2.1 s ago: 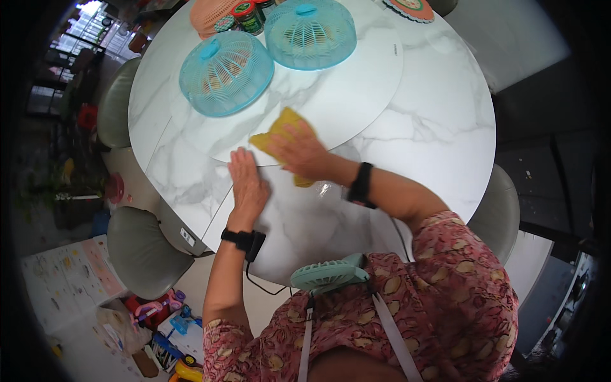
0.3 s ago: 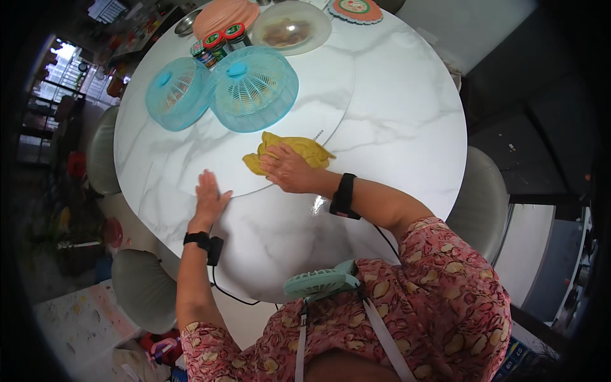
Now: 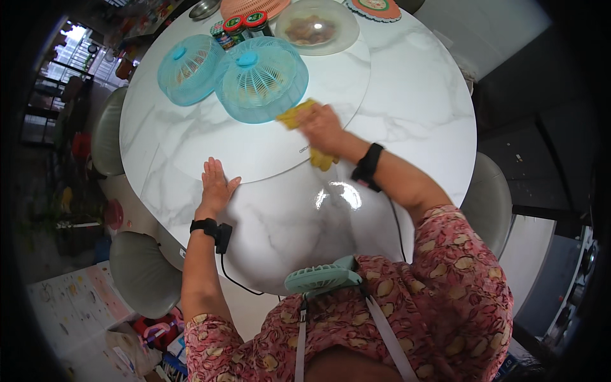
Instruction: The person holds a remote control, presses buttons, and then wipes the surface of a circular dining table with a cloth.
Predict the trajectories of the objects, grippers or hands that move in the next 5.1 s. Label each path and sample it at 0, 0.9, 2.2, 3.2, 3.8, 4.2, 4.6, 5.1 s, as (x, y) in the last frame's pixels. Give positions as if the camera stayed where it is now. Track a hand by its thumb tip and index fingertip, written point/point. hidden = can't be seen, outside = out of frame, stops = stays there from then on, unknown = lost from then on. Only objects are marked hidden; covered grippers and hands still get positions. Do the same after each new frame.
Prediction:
yellow cleaning cloth: (309, 128) (355, 99) (393, 210) (351, 173) (407, 119) (391, 171) (464, 166) (373, 198)
round marble turntable: (263, 88) hidden (347, 82) stops
right hand: (309, 131)/(304, 127) (352, 107)/(349, 96) (385, 239)/(376, 229) (336, 189)/(333, 174) (406, 111)/(405, 112) (395, 155)/(390, 153) (448, 163)/(452, 155) (357, 218)/(353, 205)

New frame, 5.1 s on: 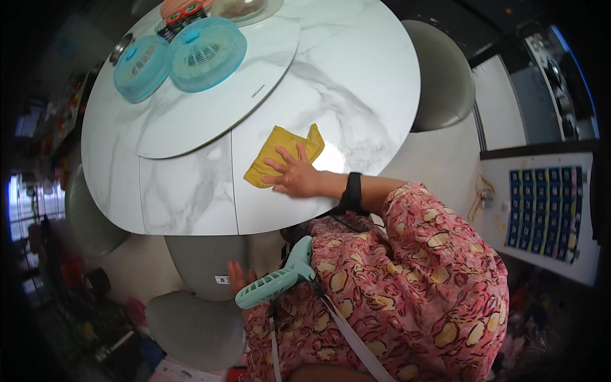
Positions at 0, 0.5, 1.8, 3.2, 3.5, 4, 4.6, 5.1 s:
yellow cleaning cloth: (282, 153) (375, 96) (377, 53) (205, 84) (220, 76) (221, 86) (374, 102) (382, 224)
left hand: (250, 271)/(236, 262) (241, 275)/(230, 264) (253, 275)/(246, 264) (299, 276)/(294, 274) (307, 285)/(303, 283) (297, 312)/(293, 312) (263, 349)/(265, 350) (196, 334)/(194, 330)
right hand: (278, 181)/(268, 172) (352, 109)/(355, 95) (360, 67)/(362, 49) (197, 118)/(188, 106) (221, 104)/(209, 92) (214, 115)/(203, 102) (368, 108)/(370, 107) (396, 222)/(389, 214)

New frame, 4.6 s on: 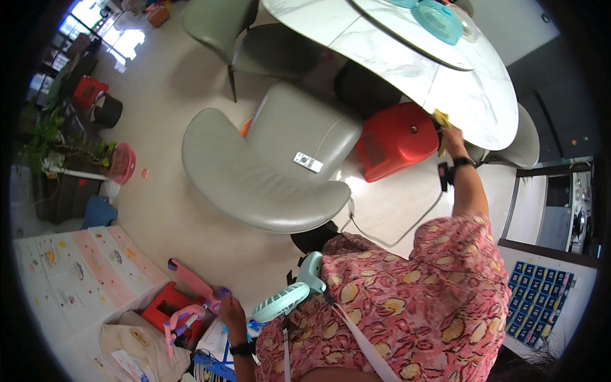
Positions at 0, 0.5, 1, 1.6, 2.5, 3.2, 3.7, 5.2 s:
yellow cleaning cloth: (442, 124) (418, 209) (437, 230) (433, 51) (391, 70) (425, 94) (430, 102) (415, 209)
left hand: (233, 300)/(235, 303) (166, 240)/(165, 235) (156, 188)/(154, 191) (211, 39)/(211, 30) (191, 111)/(192, 101) (180, 108)/(179, 107) (197, 76)/(194, 75) (401, 54)/(416, 58)
right hand: (437, 126)/(438, 127) (435, 208)/(428, 205) (448, 230)/(448, 227) (465, 68)/(459, 64) (362, 80)/(364, 68) (400, 95)/(412, 88) (412, 91)/(420, 92) (348, 296)/(353, 298)

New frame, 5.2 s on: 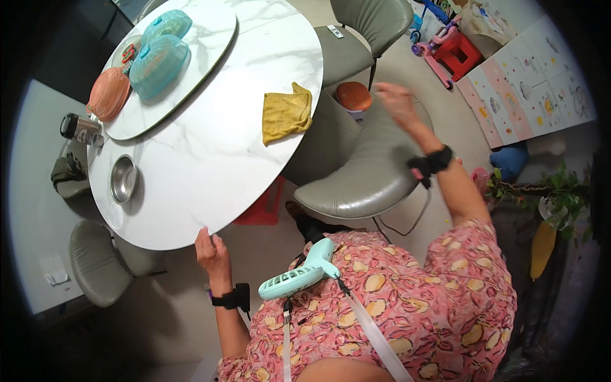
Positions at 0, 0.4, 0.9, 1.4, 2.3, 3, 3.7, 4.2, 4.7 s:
yellow cleaning cloth: (286, 114) (288, 142) (309, 144) (309, 144) (276, 74) (293, 65) (312, 79) (257, 164) (334, 62)
left hand: (215, 237)/(205, 227) (228, 255)/(206, 251) (220, 261)/(199, 257) (225, 257)/(202, 250) unknown
right hand: (381, 92)/(377, 86) (290, 141)/(288, 133) (337, 99)/(331, 100) (328, 121)/(323, 124) (264, 87)/(269, 69) (288, 78)/(290, 62) (302, 94)/(306, 72) (264, 184)/(247, 177) (332, 76)/(329, 61)

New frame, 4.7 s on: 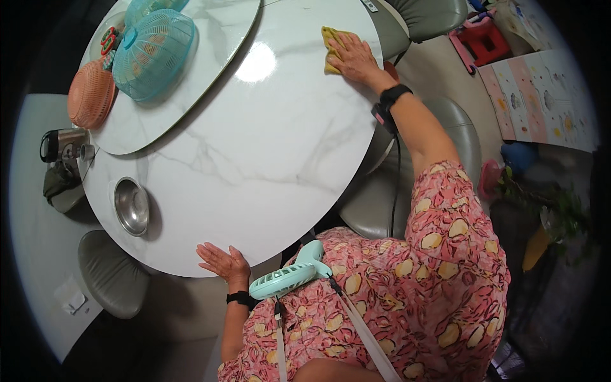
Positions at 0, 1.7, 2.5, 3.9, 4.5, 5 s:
yellow cleaning cloth: (337, 49) (297, 81) (284, 119) (254, 194) (192, 178) (258, 101)
stainless steel bowl: (132, 206) (132, 206) (132, 206) (170, 287) (174, 273) (167, 264)
left hand: (230, 247)/(204, 243) (217, 239)/(211, 234) (206, 193)/(213, 204) (194, 297)/(199, 296) (192, 290)/(197, 289) (182, 280)/(188, 281)
right hand: (332, 62)/(330, 43) (295, 98)/(289, 81) (291, 136)/(284, 113) (280, 199)/(257, 193) (215, 187)/(196, 179) (261, 119)/(251, 99)

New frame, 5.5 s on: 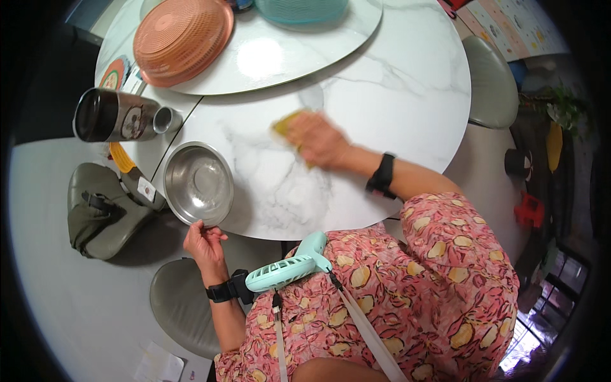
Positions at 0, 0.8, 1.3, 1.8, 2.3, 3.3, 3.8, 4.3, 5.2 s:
yellow cleaning cloth: (294, 134) (313, 174) (360, 98) (385, 121) (328, 93) (253, 188) (200, 199) (289, 114) (274, 122)
stainless steel bowl: (198, 184) (228, 146) (227, 135) stops
small grey cup: (167, 120) (167, 120) (167, 120) (167, 120) (167, 120) (167, 120) (167, 120) (178, 126) (216, 128)
left hand: (198, 220)/(204, 222) (211, 172)/(219, 176) (194, 253)/(203, 252) (205, 243)/(212, 241) (212, 248)/(216, 247) (169, 244)/(179, 247) (93, 98)/(85, 92) (170, 137)/(175, 150) (109, 120)/(93, 108)
right hand: (305, 145)/(291, 133) (323, 191)/(313, 176) (352, 110)/(356, 102) (377, 129)/(389, 110) (323, 111)/(325, 92) (271, 199)/(256, 193) (196, 179)/(189, 189) (304, 89)/(275, 89) (292, 97)/(262, 98)

